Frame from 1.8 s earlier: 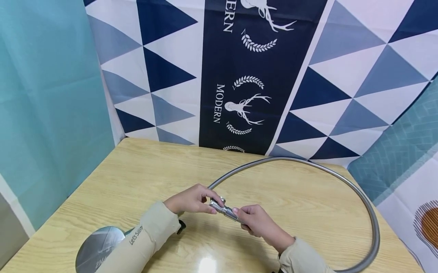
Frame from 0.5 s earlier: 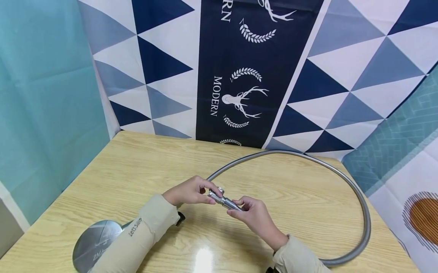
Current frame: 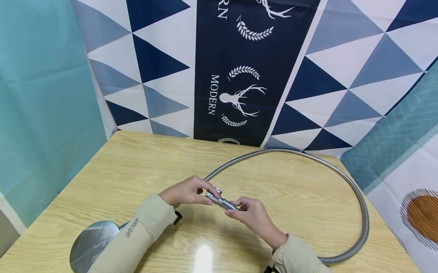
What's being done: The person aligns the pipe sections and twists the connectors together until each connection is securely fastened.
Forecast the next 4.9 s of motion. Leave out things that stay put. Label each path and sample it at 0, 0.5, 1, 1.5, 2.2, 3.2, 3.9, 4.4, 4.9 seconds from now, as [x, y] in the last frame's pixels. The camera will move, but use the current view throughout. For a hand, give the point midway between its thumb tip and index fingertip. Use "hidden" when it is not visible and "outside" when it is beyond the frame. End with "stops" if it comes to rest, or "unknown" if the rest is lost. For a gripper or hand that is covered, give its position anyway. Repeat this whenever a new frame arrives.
grey shower hose with chrome end connector: [228, 205] [227, 205] [226, 205] [222, 203] stops
left hand: [223, 201] [222, 202] [222, 202] [219, 202] [216, 199] stops
right hand: [234, 210] [234, 210] [233, 210] [231, 207] [227, 207] stops

